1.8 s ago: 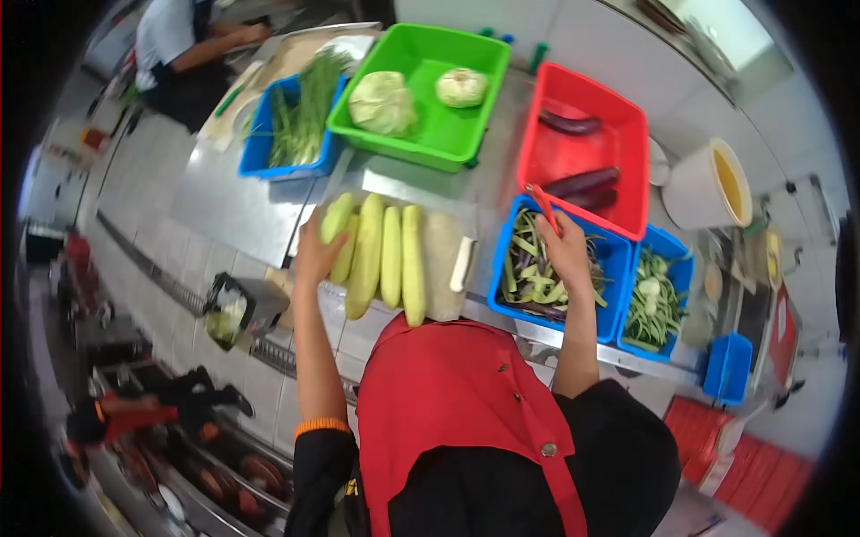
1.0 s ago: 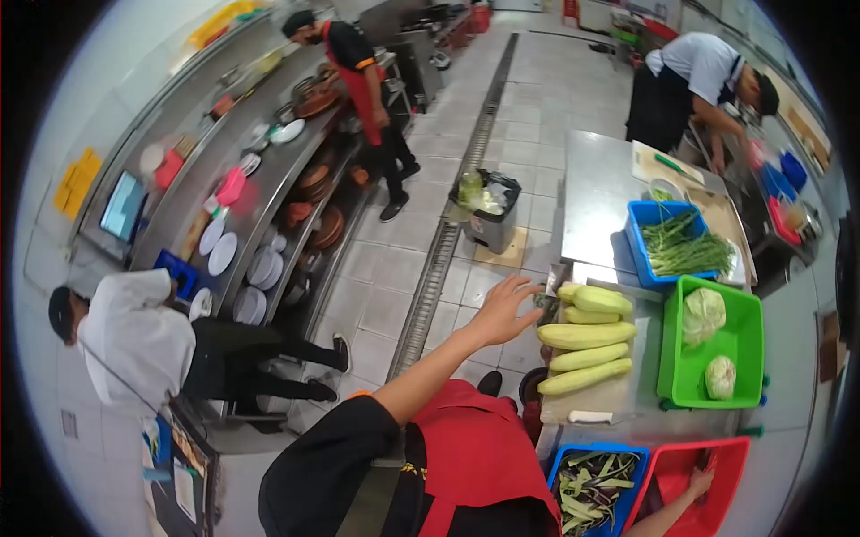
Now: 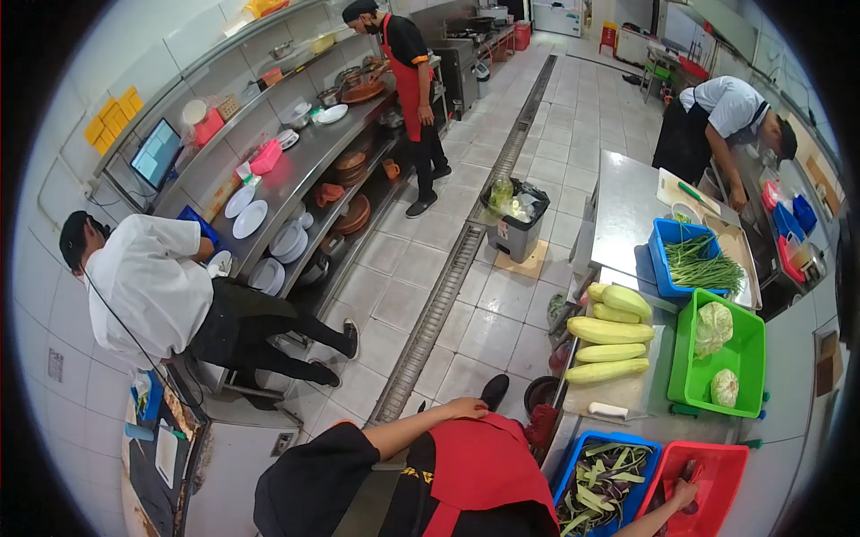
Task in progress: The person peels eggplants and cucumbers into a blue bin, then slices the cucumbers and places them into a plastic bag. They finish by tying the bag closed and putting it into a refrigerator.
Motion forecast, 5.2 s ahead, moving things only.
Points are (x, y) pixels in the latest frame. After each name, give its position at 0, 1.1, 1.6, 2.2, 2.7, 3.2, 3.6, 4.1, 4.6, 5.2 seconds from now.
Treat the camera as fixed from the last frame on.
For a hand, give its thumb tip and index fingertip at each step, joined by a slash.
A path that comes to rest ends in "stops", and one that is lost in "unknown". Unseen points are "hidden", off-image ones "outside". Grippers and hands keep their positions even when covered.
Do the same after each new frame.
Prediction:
red vegetable peeler: (692, 473) (708, 506) (716, 513) (699, 499) (695, 478) (662, 474) (660, 462) (663, 462) (663, 464) (664, 470)
curved eggplant: (687, 477) (704, 508) (707, 504) (666, 472) (641, 459) (609, 460) stops
left hand: (490, 410)/(488, 408) (520, 385)/(546, 393) (539, 342)/(582, 339) (627, 483)/(663, 454) (601, 447)/(639, 436) (578, 455)/(610, 440) (573, 452)/(604, 435) (571, 451)/(605, 434) (570, 455)/(604, 437) (569, 460)/(606, 439)
right hand: (679, 481)/(694, 482) (701, 493)/(704, 512) (718, 496)/(721, 509) (682, 479)/(702, 473) (682, 465)/(689, 458) (649, 464)/(654, 458) (647, 460)/(650, 457) (649, 460)/(654, 454) (649, 463)/(656, 451) (658, 469)/(659, 453)

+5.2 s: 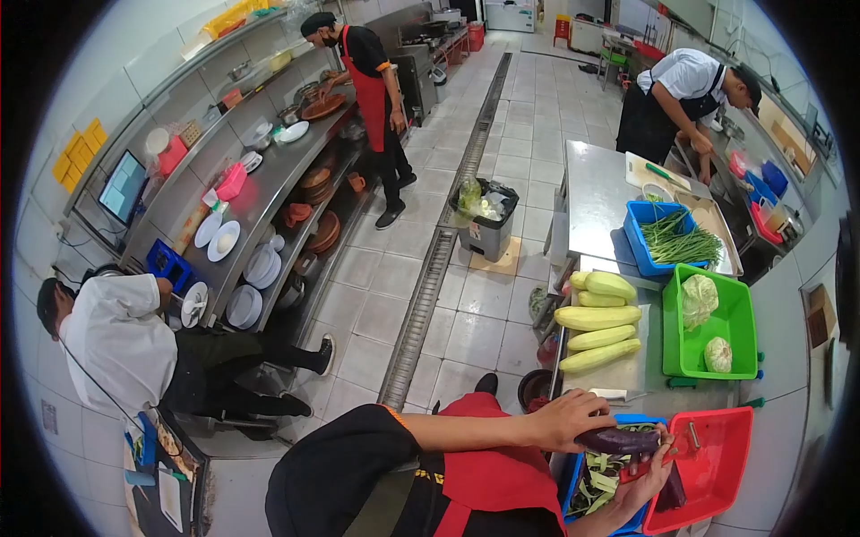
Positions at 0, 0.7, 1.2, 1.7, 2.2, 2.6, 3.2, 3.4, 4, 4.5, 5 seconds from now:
red vegetable peeler: (676, 442) (668, 461) (654, 468) (665, 441) (659, 424) (653, 420) (638, 389) (643, 366) (698, 420) (668, 396) (675, 402)
curved eggplant: (619, 440) (617, 429) (572, 380) (511, 371) (475, 373) (471, 358) (531, 339) (595, 361) (654, 418) (624, 393) (633, 392)
left hand: (580, 448)/(613, 422) (585, 449)/(611, 415) (567, 404)/(575, 395) (508, 375)/(525, 373) (472, 367)/(490, 368) (471, 354)/(476, 349) (524, 322)/(535, 324) (596, 332)/(610, 332) (663, 411)/(669, 390) (625, 395)/(633, 364) (627, 386)/(640, 372)
right hand: (670, 442)/(668, 426) (655, 461)/(656, 459) (641, 478)/(645, 473) (655, 449)/(655, 450) (652, 433)/(653, 427) (648, 432)/(651, 417) (630, 403)/(648, 371) (638, 388)/(660, 366) (686, 439)/(706, 425) (662, 414)/(671, 391) (665, 424)/(694, 405)

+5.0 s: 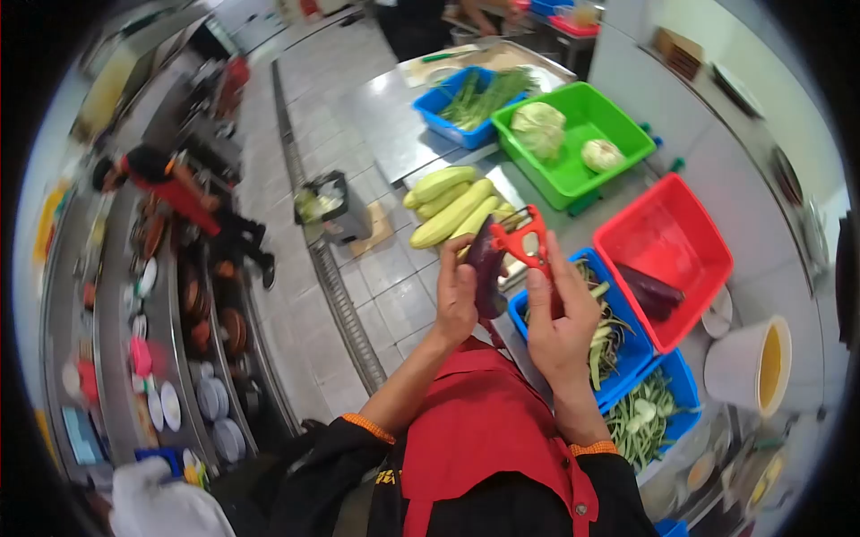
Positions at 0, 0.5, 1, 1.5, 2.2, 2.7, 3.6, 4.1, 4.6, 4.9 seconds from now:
red vegetable peeler: (525, 242) (604, 256) (565, 326) (634, 308) (587, 287) (614, 327) (584, 358) (630, 348) (628, 270) (574, 308)
curved eggplant: (484, 264) (548, 253) (553, 240) (587, 284) (578, 239) (569, 266) (535, 232) (564, 285) (576, 305) (550, 246)
left hand: (464, 266)/(480, 240) (537, 266)/(543, 227) (530, 182)/(562, 194) (585, 246)/(606, 259) (558, 214)/(585, 228) (567, 216)/(589, 231) (524, 181)/(547, 187) (571, 239)/(593, 248) (570, 243)/(595, 265) (539, 192)/(564, 209)
right hand: (536, 269)/(553, 228) (602, 286)/(625, 251) (568, 346)/(583, 324) (639, 331)/(645, 309) (592, 315)/(612, 287) (623, 347)/(628, 327) (592, 365)/(597, 346) (650, 344)/(624, 349) (622, 297)/(648, 270) (574, 331)/(592, 304)

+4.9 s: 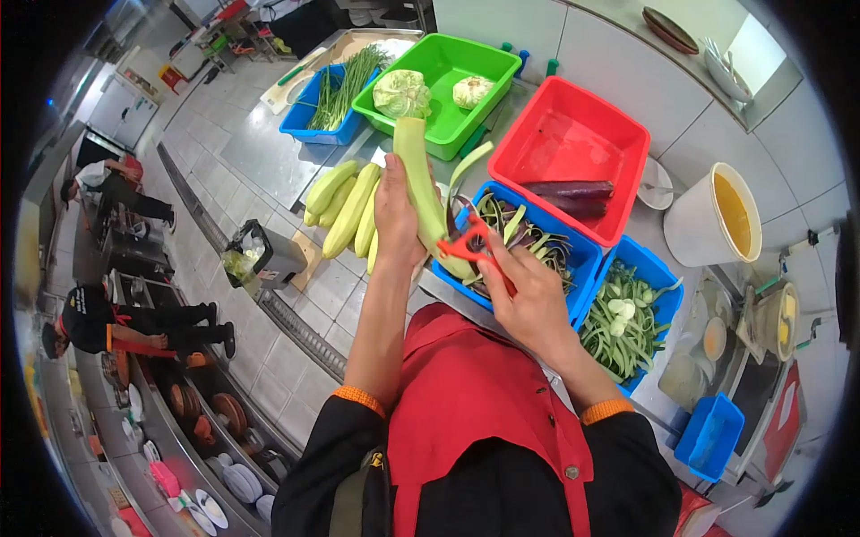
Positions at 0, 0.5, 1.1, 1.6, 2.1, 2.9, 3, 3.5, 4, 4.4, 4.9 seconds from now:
red vegetable peeler: (473, 246) (521, 221) (467, 183) (516, 275) (509, 232) (523, 260) (520, 246) (520, 260) (527, 253) (532, 209) (487, 188)
curved eggplant: (423, 199) (447, 216) (458, 222) (457, 183) (443, 170) (401, 190) (416, 194) (416, 195) (424, 208) (466, 223) (460, 225)
left hand: (384, 155)/(425, 158) (420, 163)/(446, 165) (424, 162)/(462, 161) (408, 150)/(426, 148) (414, 147)/(427, 143) (359, 168)/(381, 165) (373, 172)/(397, 169) (373, 170)/(394, 168) (385, 176)/(420, 181) (445, 180)/(478, 181) (439, 172)/(459, 160)
right hand: (484, 267)/(491, 233) (531, 239)/(537, 211) (489, 204)/(494, 169) (530, 288)/(533, 263) (516, 251)/(524, 220) (523, 267)/(528, 237) (523, 263)/(532, 230) (522, 279)/(527, 243) (535, 268)/(535, 235) (547, 232)/(554, 196) (501, 216)/(510, 179)

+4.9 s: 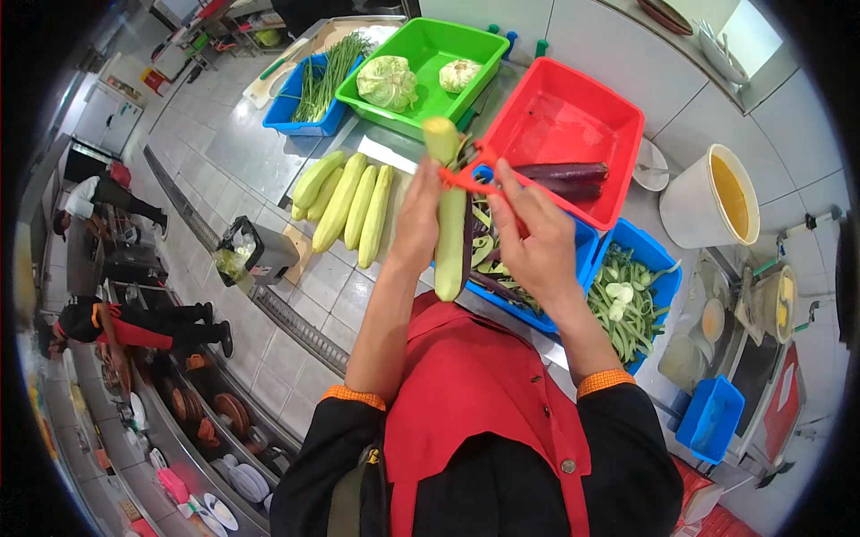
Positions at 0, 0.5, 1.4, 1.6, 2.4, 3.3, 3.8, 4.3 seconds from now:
red vegetable peeler: (478, 176) (520, 236) (477, 274) (520, 246) (516, 175) (531, 196) (508, 151) (513, 263)
curved eggplant: (451, 215) (437, 169) (427, 155) (452, 183) (477, 221) (472, 194) stops
left hand: (426, 160)/(448, 147) (392, 130)/(426, 118) (361, 132)/(404, 116) (408, 130)/(450, 144) (467, 183)/(484, 160) (451, 157)/(485, 175) (453, 148)/(476, 139) (428, 138)/(460, 145)
right hand: (494, 204)/(502, 165) (533, 253)/(534, 234) (488, 284)/(489, 257) (538, 258)/(537, 239) (534, 204)/(542, 169) (551, 220)/(556, 191) (524, 185)/(537, 150) (526, 272)/(530, 253)

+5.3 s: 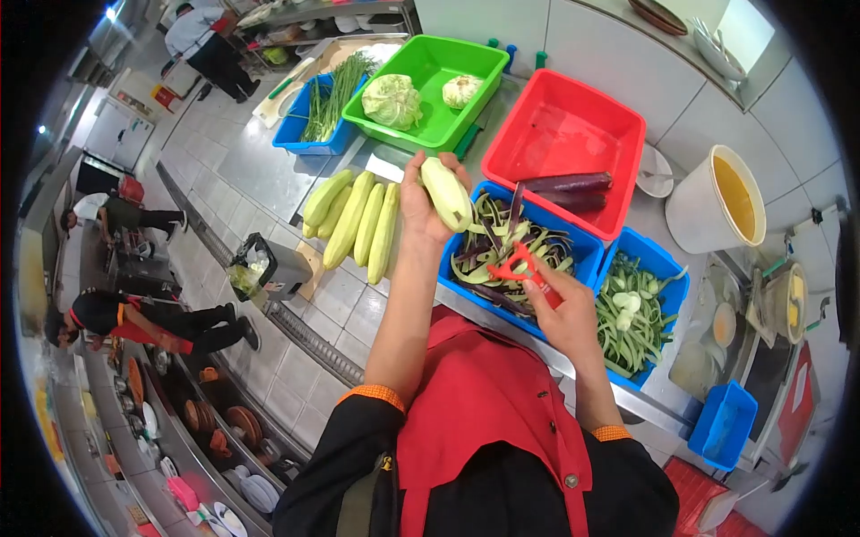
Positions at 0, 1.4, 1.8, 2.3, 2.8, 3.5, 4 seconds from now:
red vegetable peeler: (524, 270) (592, 199) (586, 184) (628, 151) (554, 183) (538, 183) (507, 286)
curved eggplant: (447, 193) (345, 197) (340, 204) stops
dark purple eggplant: (574, 200) (574, 200) (552, 188) (556, 139) (468, 161) (520, 225) (485, 188)
left hand: (412, 151)/(437, 155) (340, 213)/(333, 193) (344, 229)/(335, 215) (393, 204)/(396, 192) (495, 190)/(499, 186) (478, 195)/(509, 202) (437, 156)/(476, 164)
right hand: (529, 285)/(535, 257) (587, 216)/(599, 216) (580, 191)/(592, 200) (592, 158)/(609, 164) (534, 192)/(548, 188) (553, 211)/(564, 185) (517, 303)/(524, 279)

